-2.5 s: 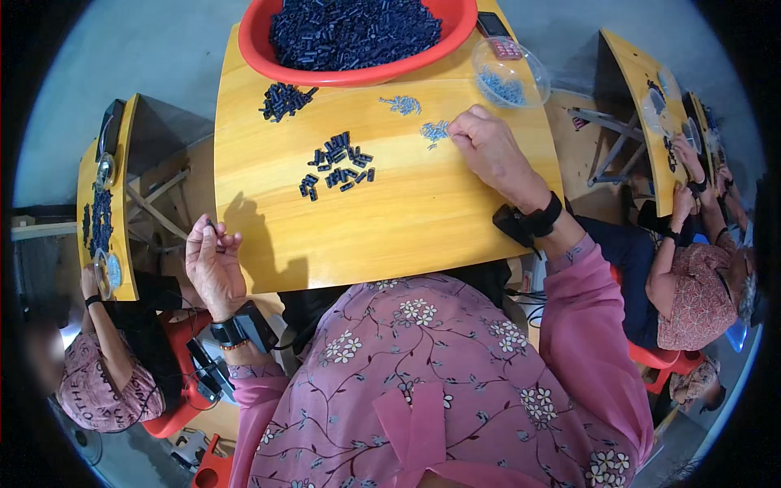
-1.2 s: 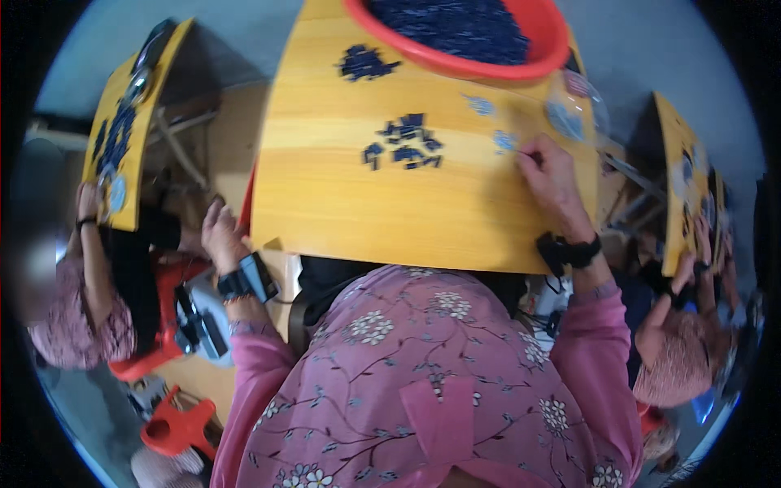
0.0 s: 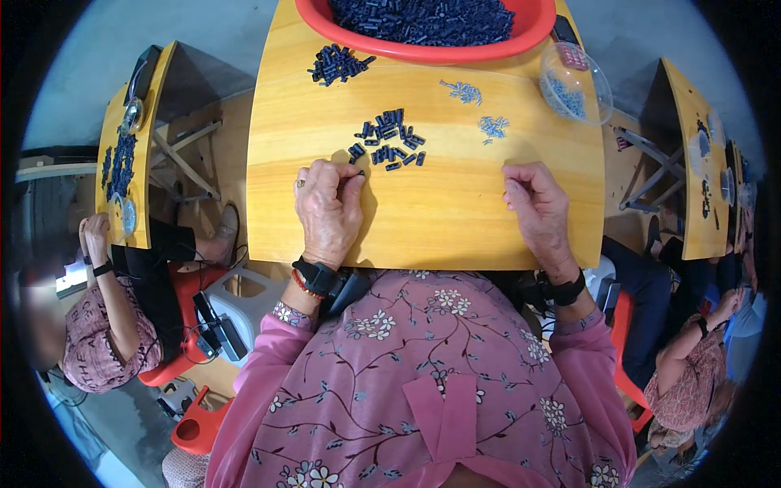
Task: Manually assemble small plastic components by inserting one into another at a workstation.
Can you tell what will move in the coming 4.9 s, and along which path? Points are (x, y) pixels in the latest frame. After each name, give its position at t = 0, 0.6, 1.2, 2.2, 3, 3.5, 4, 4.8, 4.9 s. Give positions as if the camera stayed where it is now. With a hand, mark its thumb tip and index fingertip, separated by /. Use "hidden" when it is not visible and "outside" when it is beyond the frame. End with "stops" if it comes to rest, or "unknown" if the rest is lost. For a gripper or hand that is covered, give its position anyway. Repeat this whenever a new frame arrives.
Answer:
small dark plastic sleeve: (361, 173) (363, 178) (369, 176) (388, 178) (371, 185) (354, 180) (362, 176) (379, 176) (379, 177)
tiny metal spring: hidden (463, 176) (403, 183) (390, 174) hidden hidden hidden hidden hidden
left hand: (354, 179)/(351, 175) (358, 182)/(357, 173) (353, 176)/(356, 168) (371, 183)/(371, 180) (361, 189)/(361, 181) (343, 187)/(345, 178) (349, 183)/(355, 174) (363, 181)/(370, 174) (364, 181)/(371, 175)
right hand: (511, 185)/(507, 177) (474, 179)/(470, 170) (410, 182)/(405, 176) (405, 172)/(394, 165) (394, 168)/(382, 161) (368, 135)/(370, 132) (388, 157)/(385, 160) (400, 170)/(392, 165) (399, 170)/(391, 164)

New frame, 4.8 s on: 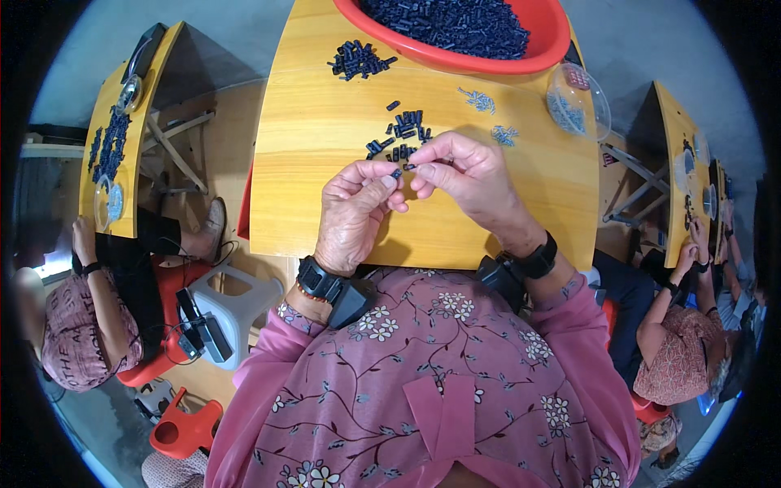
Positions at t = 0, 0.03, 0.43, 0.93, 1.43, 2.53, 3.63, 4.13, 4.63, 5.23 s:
left hand: (384, 177)/(391, 171) (385, 176)/(392, 171) (385, 176)/(395, 170) (390, 177)/(397, 170) (387, 178)/(394, 173) (415, 203)/(416, 205) (199, 207)/(197, 211) (208, 204)/(203, 203) (339, 165)/(334, 155) (362, 167)/(355, 162)
right hand: (423, 169)/(415, 163) (422, 168)/(414, 162) (415, 167)/(406, 161) (413, 164)/(405, 166) (412, 179)/(406, 159) (415, 220)/(430, 206) (507, 170)/(510, 163) (523, 138)/(524, 135) (531, 151)/(534, 152) (500, 197)/(493, 185)

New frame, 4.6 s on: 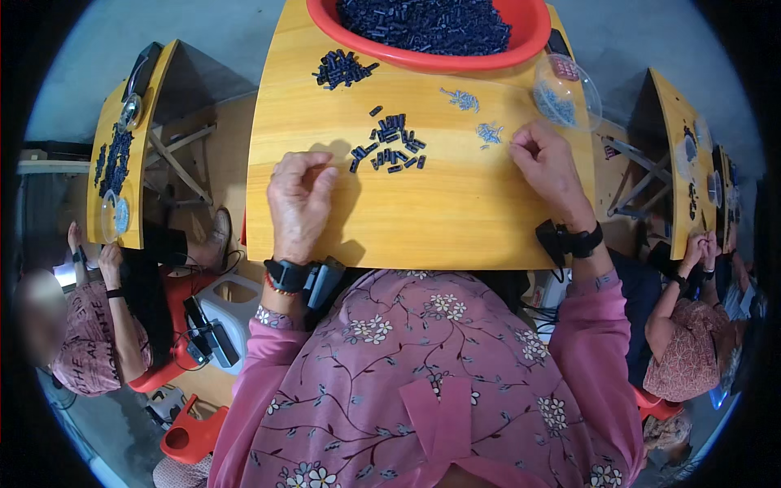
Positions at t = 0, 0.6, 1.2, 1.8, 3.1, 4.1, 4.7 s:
small dark plastic sleeve: (354, 166) (349, 166) (379, 180) (381, 183) (400, 191) (400, 186) (402, 197)
tiny metal spring: hidden hidden (423, 188) (395, 181) (404, 190) (404, 185) (405, 194)
left hand: (327, 172)/(322, 162) (350, 172)/(343, 168) (373, 183)/(371, 174) (368, 182)/(368, 176) (392, 195)/(385, 193) (394, 191)/(387, 189) (397, 201)/(387, 200)
right hand: (519, 147)/(523, 147) (488, 194)/(480, 183) (432, 188)/(425, 182) (404, 182)/(399, 175) (413, 187)/(404, 184) (415, 185)/(407, 178) (415, 193)/(409, 191)

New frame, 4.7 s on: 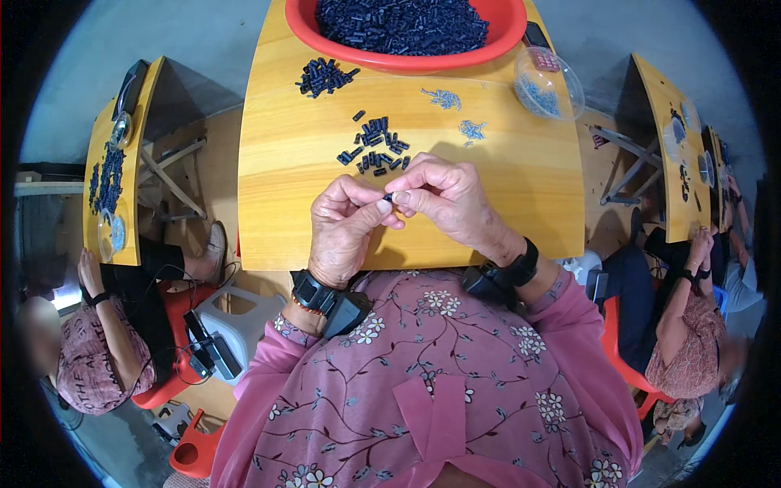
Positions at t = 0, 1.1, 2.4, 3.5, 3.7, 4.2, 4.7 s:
small dark plastic sleeve: (388, 198) (383, 201) (347, 180) (377, 182) stops
left hand: (384, 202)/(374, 203) (379, 203)/(370, 205) (341, 184)/(346, 173) (368, 183)/(374, 174) (373, 182)/(381, 177) stops
right hand: (401, 194)/(395, 192) (395, 203)/(395, 203) (370, 140)/(365, 137) (394, 167)/(384, 162) (398, 167)/(387, 161) (396, 171)/(384, 164) (394, 172)/(387, 167)

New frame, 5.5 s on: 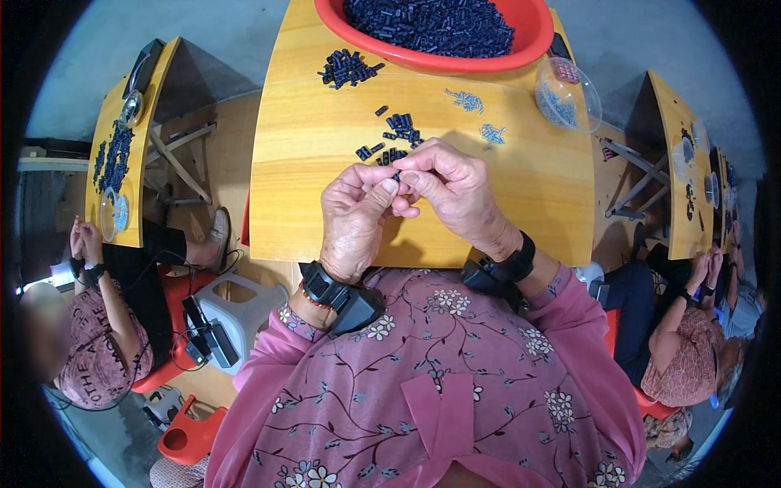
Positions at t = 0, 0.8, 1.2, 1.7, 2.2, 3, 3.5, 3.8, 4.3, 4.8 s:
small dark plastic sleeve: (395, 179) (403, 178) (404, 181) (401, 175) (407, 185) (409, 181) (411, 187) (412, 189) (416, 182) (416, 189)
small dark plastic insert: (398, 174) (405, 176) (406, 180) (403, 172) (409, 177) (411, 178) (414, 184) (413, 186) (417, 179) (417, 188)
left hand: (390, 180)/(395, 174) (399, 182)/(397, 174) (398, 184)/(395, 183) (392, 182)/(390, 178) (388, 178)/(391, 171) (403, 186)/(408, 187) (404, 189)/(408, 189) (410, 194)/(411, 193) (401, 183)/(408, 183) (408, 192)/(412, 195)
right hand: (408, 175)/(401, 173) (419, 172)/(414, 171) (416, 179)/(416, 176) (402, 201)/(408, 168) (414, 192)/(412, 171) (411, 205)/(406, 173) (425, 179)/(417, 176) (421, 183)/(416, 178) (415, 214)/(414, 175) (417, 208)/(416, 191)

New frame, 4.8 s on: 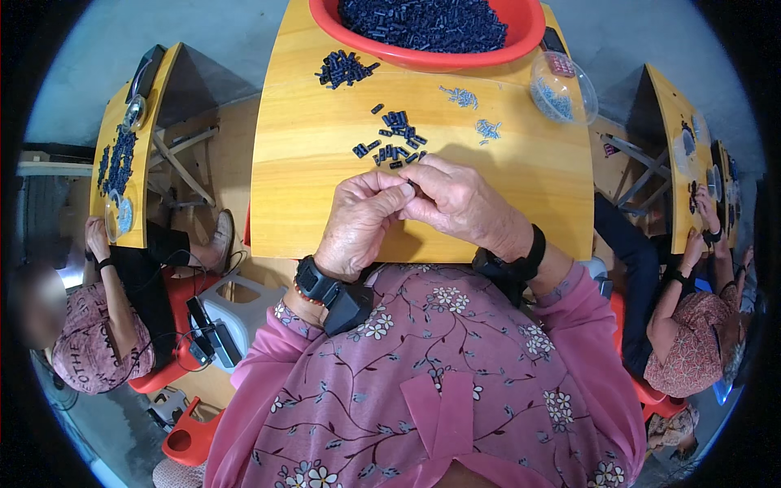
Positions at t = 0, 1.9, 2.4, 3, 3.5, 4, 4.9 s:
small dark plastic sleeve: (411, 184) (313, 108) hidden hidden hidden hidden hidden
small dark plastic insert: (412, 183) (314, 107) hidden hidden hidden hidden hidden
small dark plastic sleeve: (358, 152) (358, 152) (358, 152) (358, 152) (358, 152) (361, 158) (384, 174)
tiny metal spring: hidden hidden hidden hidden hidden (471, 154) (392, 166)
left hand: (403, 187)/(408, 191) (317, 116)/(316, 113) (230, 181)/(223, 175) (319, 157)/(318, 149) (355, 160)/(349, 148) (359, 164)/(354, 155) (387, 183)/(382, 173)
right hand: (412, 203)/(411, 186) (440, 209)/(440, 196) (468, 179)/(467, 171) (506, 99)/(502, 89) (520, 130)/(516, 122) (486, 167)/(483, 157) (405, 165)/(399, 161)

